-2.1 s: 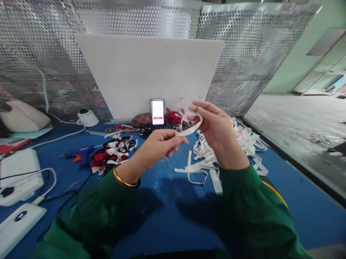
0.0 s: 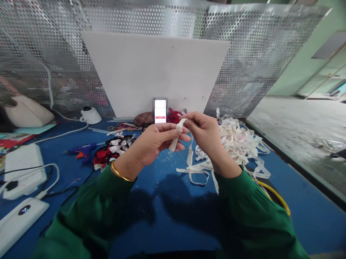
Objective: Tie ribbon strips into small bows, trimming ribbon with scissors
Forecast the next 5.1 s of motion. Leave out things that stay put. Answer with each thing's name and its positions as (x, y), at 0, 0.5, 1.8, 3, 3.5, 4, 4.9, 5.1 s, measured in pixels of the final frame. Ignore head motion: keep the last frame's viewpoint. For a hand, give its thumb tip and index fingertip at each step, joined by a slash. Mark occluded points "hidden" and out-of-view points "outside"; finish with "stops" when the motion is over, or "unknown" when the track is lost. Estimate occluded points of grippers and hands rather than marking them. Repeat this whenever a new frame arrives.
white ribbon strip: (182, 124) (168, 117) (177, 133) (179, 130) (170, 122) (163, 114) (173, 122) (173, 122)
left hand: (185, 129)/(188, 131) (171, 118)/(170, 102) (177, 131)/(181, 113) (182, 137)/(188, 125) (176, 127)/(180, 114) (169, 118)/(169, 102) (176, 132)/(182, 116) (179, 131)/(182, 118)
right hand: (184, 120)/(181, 122) (175, 125)/(175, 127) (182, 126)/(175, 130) (179, 124)/(181, 129) (172, 129)/(171, 124) (170, 128)/(171, 130) (177, 123)/(176, 128) (177, 124)/(175, 126)

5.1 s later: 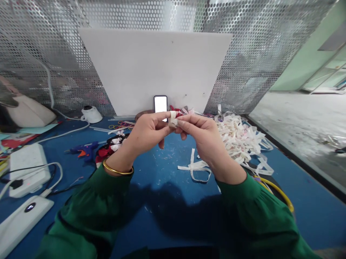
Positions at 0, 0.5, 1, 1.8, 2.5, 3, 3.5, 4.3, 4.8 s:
white ribbon strip: (173, 119) (173, 120) (174, 123) (182, 124) (181, 125) (180, 123) (183, 127) (175, 121) (176, 118)
left hand: (180, 129)/(182, 115) (175, 127)/(178, 113) (175, 130)/(179, 117) (176, 136)/(186, 128) (175, 137)/(182, 136) (180, 133)/(186, 121) (187, 138)/(192, 119) (181, 128)/(185, 112) (180, 126)/(181, 113)
right hand: (178, 121)/(176, 123) (188, 121)/(187, 121) (186, 119)/(185, 122) (182, 127)/(188, 104) (174, 128)/(178, 107) (183, 122)/(180, 104) (175, 132)/(173, 126) (177, 119)/(179, 122) (186, 115)/(188, 124)

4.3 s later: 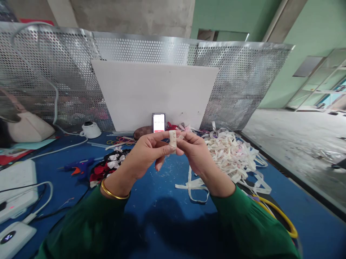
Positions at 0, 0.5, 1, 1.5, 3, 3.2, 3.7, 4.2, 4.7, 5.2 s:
white ribbon strip: (173, 140) (174, 137) (174, 135) (176, 135) (177, 141) (176, 140) (172, 137) (172, 137) (176, 142) (171, 149)
left hand: (178, 147)/(182, 132) (177, 145)/(179, 132) (174, 147)/(180, 132) (171, 147)/(179, 134) (181, 149)/(185, 133) (181, 147)/(183, 133) (174, 142)/(177, 131) (177, 144)/(179, 133) (179, 149)/(182, 141) (171, 128)/(178, 146)
right hand: (174, 138)/(177, 140) (183, 135)/(184, 143) (174, 142)/(169, 143) (175, 142)/(173, 146) (172, 143)/(172, 145) (172, 141)/(170, 143) (184, 140)/(186, 148) (184, 132)/(180, 140) (181, 133)/(182, 144) (176, 143)/(172, 147)

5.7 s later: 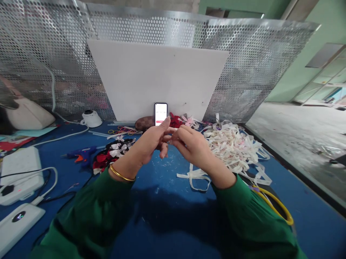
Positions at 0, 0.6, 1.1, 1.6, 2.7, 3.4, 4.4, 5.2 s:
white ribbon strip: (174, 131) (179, 134) (184, 132) (176, 124) (176, 124) (177, 124) (178, 128) (177, 125)
left hand: (173, 116)/(183, 136) (178, 129)/(179, 137) (185, 134)/(181, 137) (177, 125)/(176, 127) (177, 123)/(176, 128) (179, 125)/(178, 129) (184, 128)/(181, 133) (180, 125)/(177, 131)
right hand: (174, 139)/(177, 143) (185, 124)/(191, 133) (185, 123)/(191, 131) (176, 130)/(178, 135) (179, 128)/(182, 127) (184, 123)/(186, 131) (186, 120)/(186, 139) (188, 126)/(185, 130)

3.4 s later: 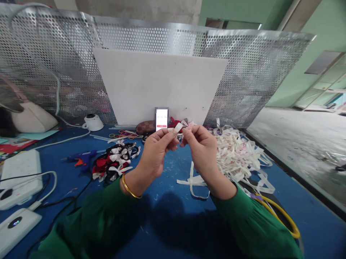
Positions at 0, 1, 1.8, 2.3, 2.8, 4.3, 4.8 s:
right hand: (184, 129)/(187, 136) (186, 126)/(187, 145) (188, 132)/(185, 136) (181, 133)/(183, 133) (182, 133)/(178, 133) (181, 133)/(188, 133) (182, 133)/(182, 136)

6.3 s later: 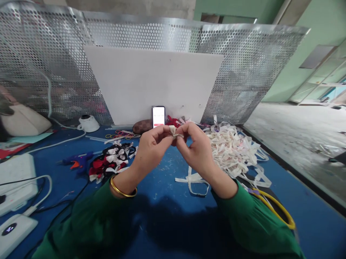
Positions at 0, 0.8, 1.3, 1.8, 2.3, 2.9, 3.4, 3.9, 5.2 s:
white ribbon strip: (173, 132) (175, 133) (178, 134) (177, 131) (175, 132) (175, 130) (155, 119) (174, 130) (171, 131)
left hand: (176, 136)/(180, 133) (177, 138)/(182, 134) (177, 138)/(184, 137) (177, 137)/(184, 128) (174, 130)/(183, 127) (178, 132)/(183, 126) (160, 122)/(167, 113) (175, 129)/(184, 125) (162, 119)/(180, 125)
right hand: (180, 138)/(178, 138) (182, 140)/(180, 141) (181, 140)/(180, 142) (179, 134)/(178, 138) (177, 134)/(177, 139) (178, 132)/(181, 138) (184, 124)/(186, 133) (177, 130)/(180, 136) (183, 128)/(181, 130)

